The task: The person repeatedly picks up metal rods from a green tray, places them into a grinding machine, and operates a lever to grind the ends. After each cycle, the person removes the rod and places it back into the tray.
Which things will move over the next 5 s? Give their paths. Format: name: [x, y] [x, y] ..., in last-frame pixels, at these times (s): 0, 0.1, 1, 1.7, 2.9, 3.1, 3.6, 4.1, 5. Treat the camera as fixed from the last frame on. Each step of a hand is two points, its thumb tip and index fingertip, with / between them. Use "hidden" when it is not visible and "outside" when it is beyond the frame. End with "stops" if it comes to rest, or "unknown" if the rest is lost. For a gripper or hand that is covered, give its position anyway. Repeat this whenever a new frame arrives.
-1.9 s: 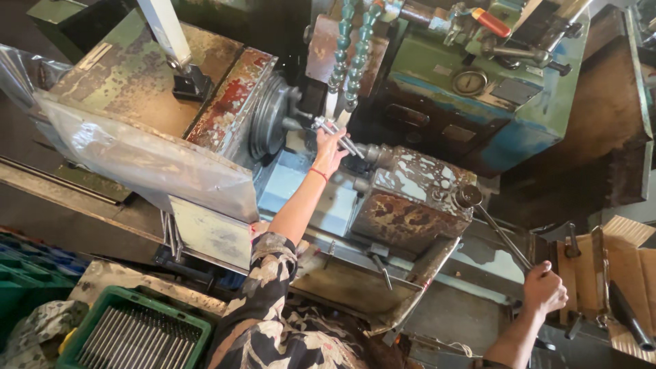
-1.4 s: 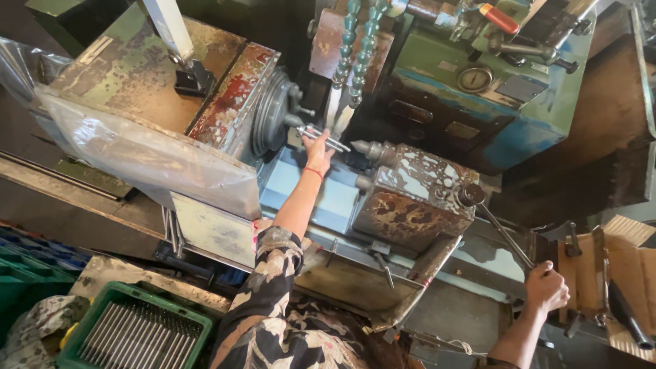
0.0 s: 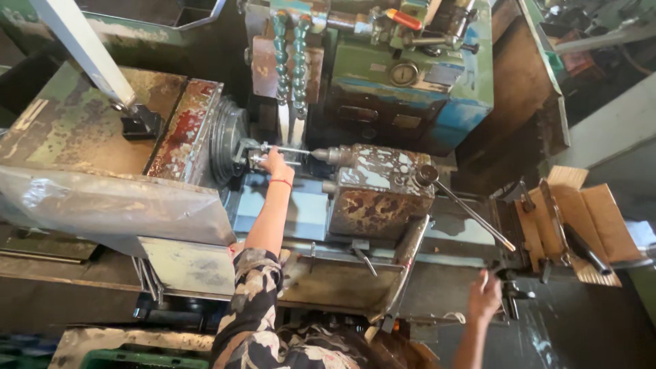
steel rod: [279, 162] [286, 154] [125, 365] hidden hidden hidden outside hidden hidden
metal ring clamp with stem: [256, 160] [263, 148] outside [296, 337] outside outside outside outside outside
left hand: [276, 136]/[266, 140] [274, 133]/[268, 137] [130, 360]/outside [313, 330]/[304, 347] outside outside outside outside outside
right hand: [481, 271]/[485, 272] [468, 297]/[459, 310] [400, 334]/[396, 338] [338, 345]/[328, 355] outside outside outside outside outside

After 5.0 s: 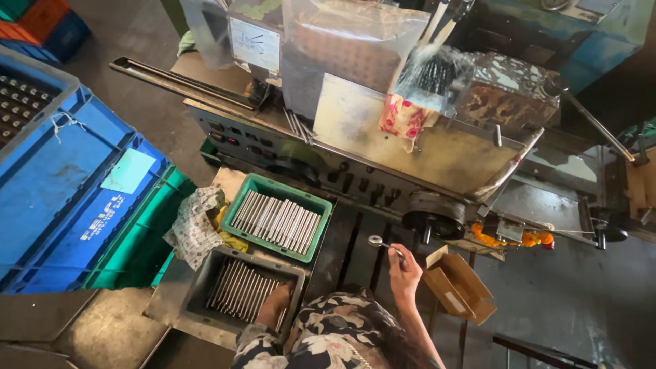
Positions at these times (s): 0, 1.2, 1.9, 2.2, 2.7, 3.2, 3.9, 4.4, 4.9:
steel rod: hidden hidden [479, 240] [484, 233] [456, 227] [454, 206] [431, 150] [417, 117] [439, 73]
metal ring clamp with stem: [375, 241] [427, 242] [464, 223] [474, 218] [478, 196] [457, 191] [329, 172] [434, 89] hidden
left hand: [301, 286]/[302, 281] [437, 252]/[436, 234] [490, 233]/[480, 227] [498, 227]/[488, 223] [492, 203]/[486, 202] [475, 192]/[467, 195] [340, 178]/[331, 169] [442, 93]/[439, 95] [436, 37]/[434, 44]
right hand: [391, 251]/[393, 246] [445, 237]/[441, 247] [479, 245]/[486, 239] [490, 240]/[491, 236] [492, 228]/[487, 234] [464, 222]/[462, 233] [456, 192]/[467, 203] [570, 130]/[569, 138] [625, 131]/[619, 148]

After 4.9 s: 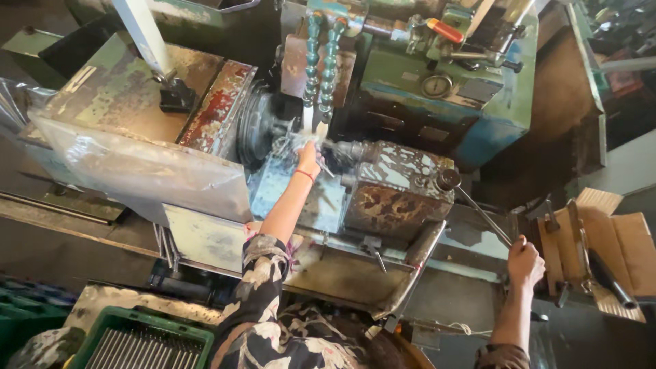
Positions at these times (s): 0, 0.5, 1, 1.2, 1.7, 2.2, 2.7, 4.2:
long steel lever: [489, 220] [489, 223] [486, 223] [490, 219] [489, 220] [491, 220] [491, 222] [490, 234]
steel rod: [324, 167] [317, 169] [318, 161] [323, 163] [321, 147] [311, 143] [311, 141] [301, 143]
metal ring clamp with stem: hidden hidden hidden hidden [304, 133] [292, 135] [290, 134] [280, 137]
metal ring clamp with stem: [294, 136] [294, 136] [292, 137] [298, 136] [311, 130] [286, 139] [284, 139] [145, 320]
left hand: [314, 130]/[314, 137] [310, 131]/[307, 133] [310, 134]/[306, 131] [320, 131]/[313, 128] [323, 128]/[313, 125] [306, 128]/[292, 126] [306, 127]/[290, 125] [166, 317]/[151, 318]
right hand: [521, 229]/[519, 244] [523, 232]/[519, 246] [522, 240]/[517, 253] [527, 232]/[523, 247] [530, 232]/[524, 245] [531, 232]/[526, 245] [520, 241]/[521, 252] [340, 315]/[336, 314]

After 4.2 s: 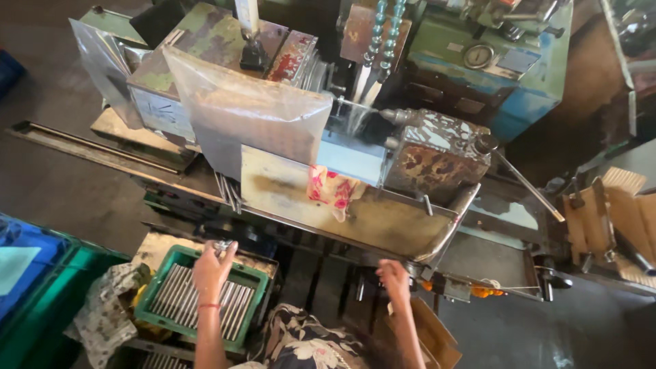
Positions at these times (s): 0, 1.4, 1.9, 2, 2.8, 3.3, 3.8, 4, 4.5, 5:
steel rod: hidden [291, 314] [214, 318] [207, 315] hidden hidden hidden hidden hidden hidden
metal ring clamp with stem: [220, 247] [275, 284] [301, 269] [307, 282] [293, 307] [286, 311] [266, 305] [251, 299] [256, 316] [234, 316]
left hand: [238, 246]/[224, 247] [289, 272]/[290, 285] [231, 315]/[212, 299] [217, 310]/[211, 302] outside outside [228, 330]/[230, 313] [252, 315]/[253, 288] [259, 328]/[249, 313] [254, 312]/[251, 316]
right hand: [384, 259]/[380, 260] [298, 280]/[297, 273] [326, 277]/[325, 273] [330, 289]/[330, 285] [314, 312]/[315, 304] [307, 317]/[308, 309] [290, 306]/[290, 297] [280, 297]/[277, 290] [286, 296]/[282, 306] [267, 319]/[273, 313]

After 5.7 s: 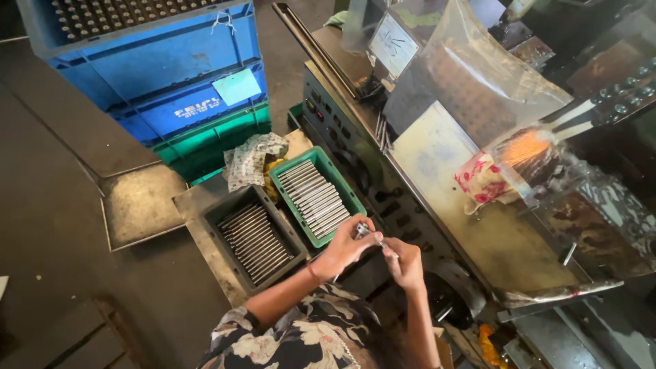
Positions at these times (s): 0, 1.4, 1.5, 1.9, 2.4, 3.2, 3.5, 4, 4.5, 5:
steel rod: [342, 268] [352, 260] [350, 253] [352, 228] [378, 219] [424, 218] [421, 220] [387, 228] [400, 232] [430, 224]
metal ring clamp with stem: [361, 229] [360, 218] [359, 212] [363, 191] [397, 188] [453, 196] [448, 195] [412, 202] [427, 202] [460, 201]
left hand: [379, 235]/[371, 235] [362, 216]/[357, 221] [361, 208]/[355, 215] [373, 190]/[370, 192] [412, 190]/[406, 192] [466, 200]/[459, 203] [463, 200]/[457, 204] [427, 202]/[418, 206] [439, 205]/[434, 207] [483, 207]/[473, 209]
right hand: [384, 250]/[380, 246] [386, 335]/[422, 332] [384, 329]/[417, 321] [385, 259]/[392, 249] [422, 205]/[416, 210] [466, 216]/[470, 213] [464, 210]/[467, 209] [428, 218]/[429, 218] [439, 224]/[425, 237] [475, 228]/[461, 242]

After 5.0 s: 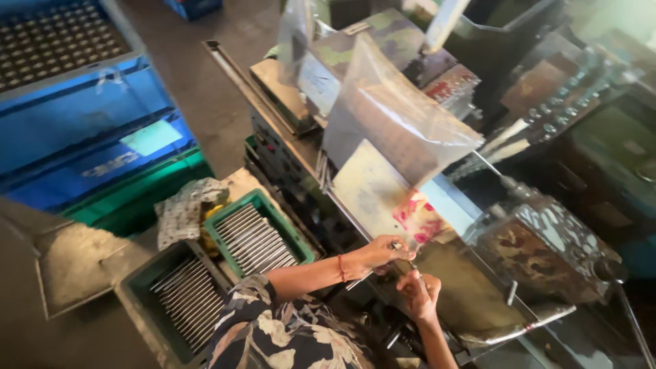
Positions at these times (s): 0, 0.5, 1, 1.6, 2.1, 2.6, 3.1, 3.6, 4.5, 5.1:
long steel lever: [631, 318] [631, 318] [635, 335] [640, 334] [632, 338] [634, 343] [635, 352] stops
steel rod: [487, 164] [487, 164] [487, 164] [482, 166] [472, 162] [470, 164] [466, 164] [466, 164] [411, 234] [366, 291]
steel rod: [363, 278] [478, 206] [472, 185] [467, 164] [483, 165] [481, 166] [478, 166] [476, 167] [484, 166] [484, 166]
metal ring clamp with stem: hidden [469, 148] [469, 148] [470, 150] [457, 149] [457, 151] [454, 150] [453, 151] [400, 237] [371, 269]
metal ring clamp with stem: [396, 246] [491, 185] [474, 167] [456, 147] [469, 150] stops
left hand: [415, 255]/[407, 256] [506, 178]/[499, 183] [493, 158]/[487, 154] [484, 149]/[472, 147] [484, 149]/[471, 144] [484, 152]/[470, 145] [481, 154]/[466, 147] [478, 154]/[466, 151] [404, 249]/[401, 236] [389, 276]/[373, 283]
right hand: [415, 272]/[404, 288] [653, 321]/outside outside outside outside outside outside outside outside/[460, 368] [404, 296]/[392, 297]

